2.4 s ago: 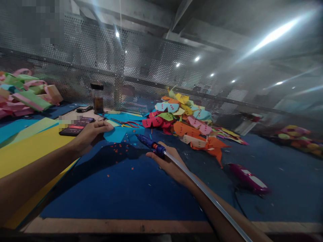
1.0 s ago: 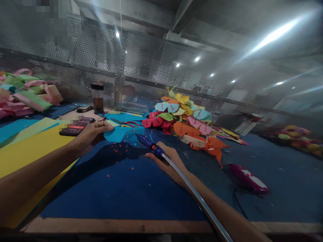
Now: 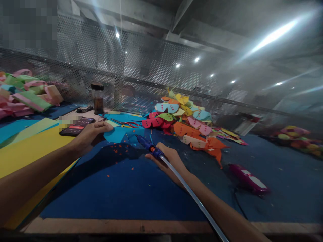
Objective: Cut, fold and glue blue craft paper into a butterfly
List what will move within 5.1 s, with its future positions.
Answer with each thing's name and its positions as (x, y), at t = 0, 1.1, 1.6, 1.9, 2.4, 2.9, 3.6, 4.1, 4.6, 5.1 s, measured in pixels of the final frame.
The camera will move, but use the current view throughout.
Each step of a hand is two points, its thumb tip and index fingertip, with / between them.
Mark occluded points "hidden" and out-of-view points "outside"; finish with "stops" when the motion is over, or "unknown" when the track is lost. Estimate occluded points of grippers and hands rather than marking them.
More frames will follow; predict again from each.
blue glue gun: (149, 146) (149, 146) (150, 145) (153, 143) (158, 138) (152, 146) (155, 139) stops
right hand: (146, 154)/(160, 157) (146, 154)/(159, 156) (146, 155)/(158, 157) (146, 154)/(152, 156) (147, 149)/(153, 152) (144, 159)/(149, 158) (147, 149)/(154, 156) (147, 150)/(156, 158) (147, 150)/(155, 155) (147, 149)/(154, 154)

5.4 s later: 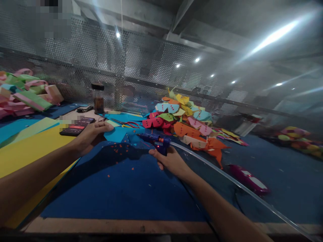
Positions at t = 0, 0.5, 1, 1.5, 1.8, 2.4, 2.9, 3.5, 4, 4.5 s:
blue glue gun: (155, 140) (156, 140) (158, 139) (153, 144) (151, 145) (151, 145) (151, 145) (151, 146) (156, 141) (154, 144)
right hand: (148, 149)/(154, 155) (148, 151)/(153, 154) (149, 149)/(153, 152) (147, 153)/(156, 157) (147, 154)/(157, 156) (147, 154)/(158, 156) (147, 153)/(159, 156) (146, 155)/(158, 157) (146, 153)/(152, 155) (146, 157)/(150, 159)

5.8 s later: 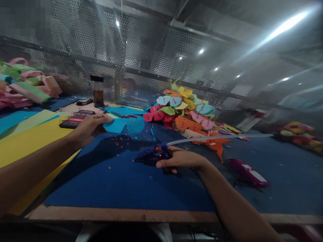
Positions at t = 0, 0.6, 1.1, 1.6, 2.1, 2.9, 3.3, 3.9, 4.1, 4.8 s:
blue glue gun: (154, 153) (161, 135) (160, 133) (159, 135) (158, 136) (157, 136) (157, 137) (158, 135) stops
right hand: (154, 167)/(164, 166) (153, 150)/(159, 149) (152, 146)/(158, 146) (151, 146)/(157, 148) (151, 145)/(156, 149) (151, 145)/(157, 149) (151, 145)/(155, 147) (151, 144)/(154, 144) stops

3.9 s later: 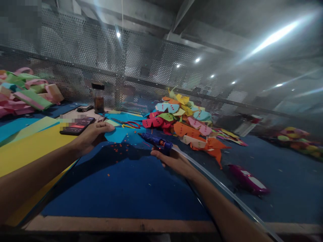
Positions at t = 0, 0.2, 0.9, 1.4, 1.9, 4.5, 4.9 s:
blue glue gun: (156, 142) (157, 141) (158, 140) (157, 140) (153, 145) (151, 149) (151, 149)
right hand: (150, 151)/(152, 151) (150, 150)/(152, 150) (150, 150)/(152, 150) (150, 151)/(153, 151) (149, 153)/(153, 153) (151, 156)/(149, 150) (154, 157)/(150, 151)

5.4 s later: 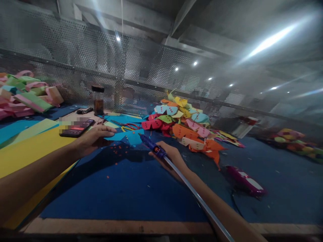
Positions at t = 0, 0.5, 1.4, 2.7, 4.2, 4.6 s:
blue glue gun: (152, 146) (159, 139) (157, 142) (154, 148) (143, 162) (142, 162)
blue paper butterfly cutout: (124, 136) (129, 152) (125, 164) (119, 147) stops
left hand: (117, 135)/(115, 131) (122, 147)/(123, 144) (123, 159)/(120, 159) (124, 141)/(121, 143) (121, 144)/(122, 140) (121, 144)/(121, 140)
right hand: (150, 152)/(153, 151) (150, 149)/(152, 151) (148, 152)/(149, 154) (146, 156)/(149, 156) (152, 161)/(145, 157) (154, 159)/(146, 157)

